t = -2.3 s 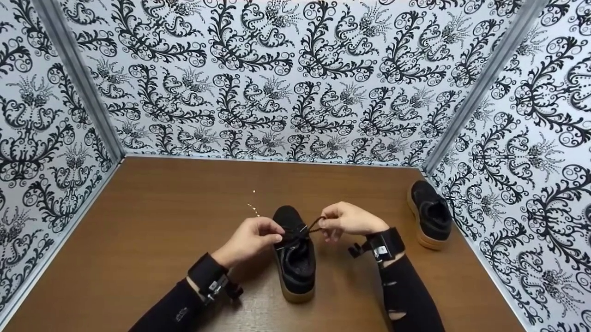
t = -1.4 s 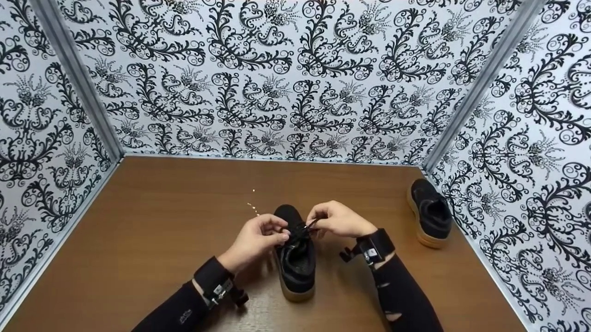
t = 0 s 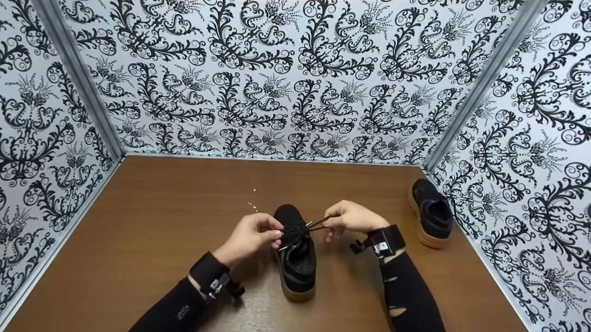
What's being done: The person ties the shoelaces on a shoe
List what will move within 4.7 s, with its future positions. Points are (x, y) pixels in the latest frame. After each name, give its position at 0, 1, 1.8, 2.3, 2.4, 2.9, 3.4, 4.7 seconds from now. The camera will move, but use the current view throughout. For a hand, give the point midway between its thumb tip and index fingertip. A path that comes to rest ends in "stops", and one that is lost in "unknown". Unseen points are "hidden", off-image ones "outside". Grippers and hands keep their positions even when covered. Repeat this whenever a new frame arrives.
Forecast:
right hand: (326, 231) (310, 231) (312, 224) (319, 223) (321, 223) (330, 230) (334, 232) (319, 230)

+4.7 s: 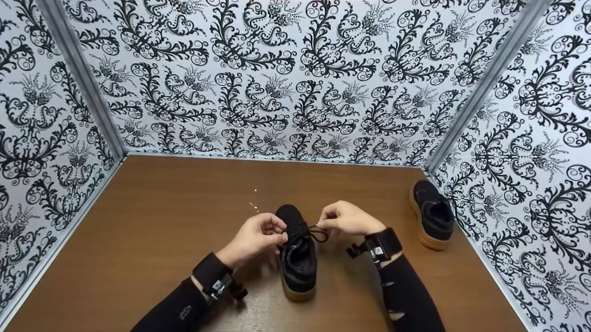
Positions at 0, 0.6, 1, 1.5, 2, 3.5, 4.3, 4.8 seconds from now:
right hand: (320, 230) (319, 229) (329, 234) (333, 235) (315, 233) (318, 235) (333, 240) (326, 239)

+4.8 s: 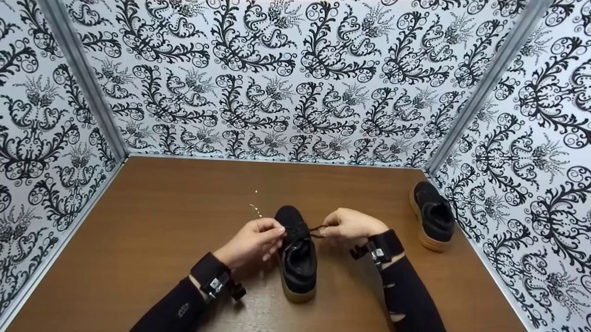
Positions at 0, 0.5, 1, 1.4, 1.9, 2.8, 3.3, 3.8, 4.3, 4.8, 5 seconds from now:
black sneaker with gum sole and laces: (296, 254) (295, 253) (295, 254) (294, 250) (288, 222) (274, 181) stops
left hand: (285, 238) (287, 261) (292, 262) (287, 255) (282, 221) (268, 180) (268, 182) (268, 181) (270, 171) (304, 177) (325, 187)
right hand: (326, 240) (314, 253) (312, 257) (311, 255) (305, 227) (293, 185) (292, 187) (291, 186) (304, 181) (354, 180) (374, 182)

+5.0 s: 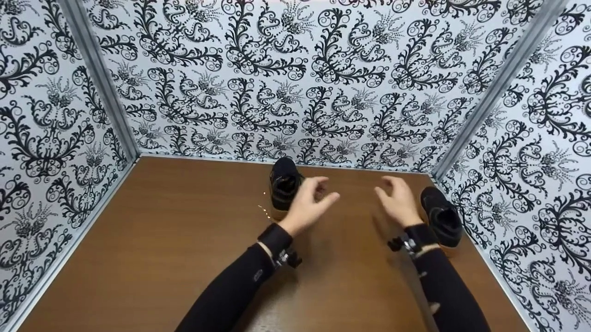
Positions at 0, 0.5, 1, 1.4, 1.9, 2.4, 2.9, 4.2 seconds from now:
black sneaker with gum sole and laces: (442, 219) (442, 219) (442, 219) (439, 220) (439, 220) (430, 220) (404, 222) (327, 238)
left hand: (334, 190) (369, 217) (393, 239) (404, 246) (404, 252) (396, 231) (389, 224) (321, 241)
right hand: (382, 185) (441, 191) (469, 207) (461, 215) (456, 219) (451, 220) (426, 225) (346, 238)

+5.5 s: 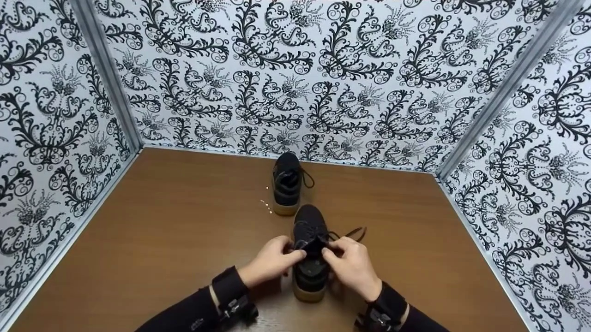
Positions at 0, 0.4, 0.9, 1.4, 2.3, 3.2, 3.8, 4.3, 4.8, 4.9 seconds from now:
left hand: (302, 256) (301, 257) (301, 256) (302, 239) (316, 240) (288, 217) (274, 208) (297, 225) (297, 218) (296, 217)
right hand: (327, 250) (325, 252) (324, 253) (325, 246) (328, 240) (328, 238) (356, 221) (340, 227) (345, 227) (347, 225)

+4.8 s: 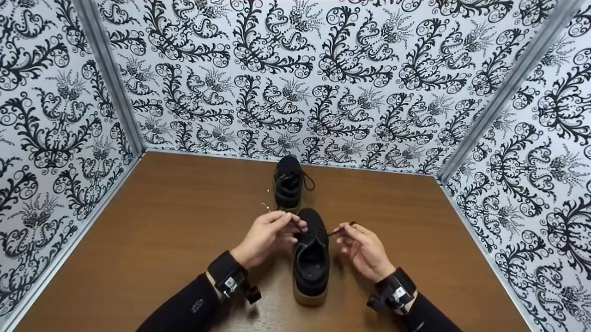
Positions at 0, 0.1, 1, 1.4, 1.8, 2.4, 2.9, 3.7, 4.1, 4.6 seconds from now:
left hand: (298, 220) (297, 220) (290, 208) (291, 199) (288, 187) (298, 182) (314, 188) (328, 202) (335, 208) (331, 209)
right hand: (345, 229) (347, 228) (347, 208) (349, 199) (354, 190) (355, 184) (352, 186) (340, 188) stops

